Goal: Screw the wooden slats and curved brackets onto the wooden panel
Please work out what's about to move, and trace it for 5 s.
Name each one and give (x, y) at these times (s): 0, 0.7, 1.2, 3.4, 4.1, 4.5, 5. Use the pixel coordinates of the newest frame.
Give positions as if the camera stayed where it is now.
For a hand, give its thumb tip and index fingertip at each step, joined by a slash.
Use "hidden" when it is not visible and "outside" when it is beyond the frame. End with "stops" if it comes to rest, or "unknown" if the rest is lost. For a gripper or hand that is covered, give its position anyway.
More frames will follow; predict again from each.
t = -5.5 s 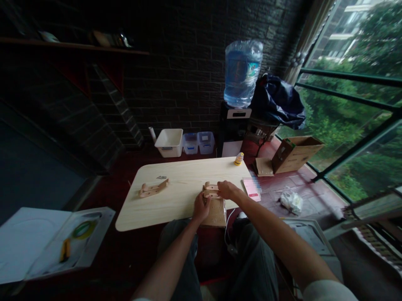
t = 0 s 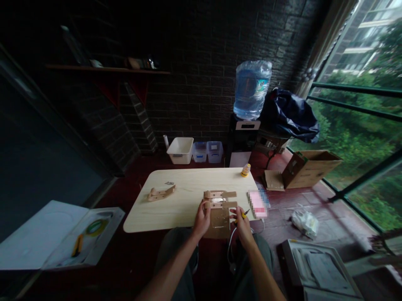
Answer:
yellow and black screwdriver: (244, 215) (242, 216) (237, 198) hidden hidden hidden (244, 196)
right hand: (238, 209)/(233, 208) (235, 211)/(230, 208) (233, 199)/(237, 201) (224, 199)/(223, 196) (224, 199)/(223, 196) (224, 200)/(225, 195) (244, 198)/(241, 202)

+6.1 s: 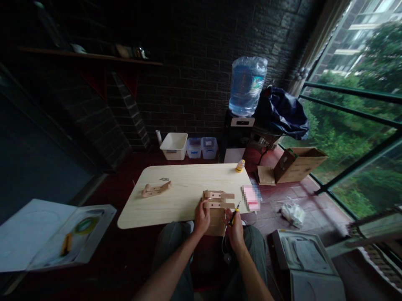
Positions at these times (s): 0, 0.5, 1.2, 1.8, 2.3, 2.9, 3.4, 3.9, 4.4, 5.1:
wooden panel with attached curved brackets: (216, 211) (216, 210) (210, 207) (208, 207) (208, 210) (208, 210) (207, 205) (206, 207) (206, 206) (207, 203)
yellow and black screwdriver: (234, 214) (234, 214) (230, 210) (229, 211) (228, 213) (227, 213) (223, 208) (219, 205) hidden hidden
left hand: (207, 206)/(208, 202) (206, 205)/(207, 201) (201, 202)/(201, 198) stops
right hand: (239, 214)/(232, 208) (237, 213)/(230, 207) (235, 211)/(226, 206) (233, 209)/(223, 207) (232, 212)/(223, 207) (231, 211)/(223, 206) (224, 211)/(223, 213) (218, 207)/(218, 204) (214, 196)/(212, 195) (211, 189)/(212, 187)

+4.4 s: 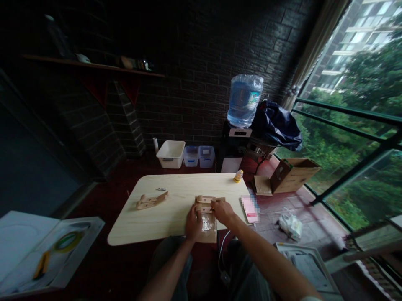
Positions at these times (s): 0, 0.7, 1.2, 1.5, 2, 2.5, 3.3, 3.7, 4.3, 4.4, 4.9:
right hand: (215, 209)/(213, 208) (212, 202)/(212, 199) stops

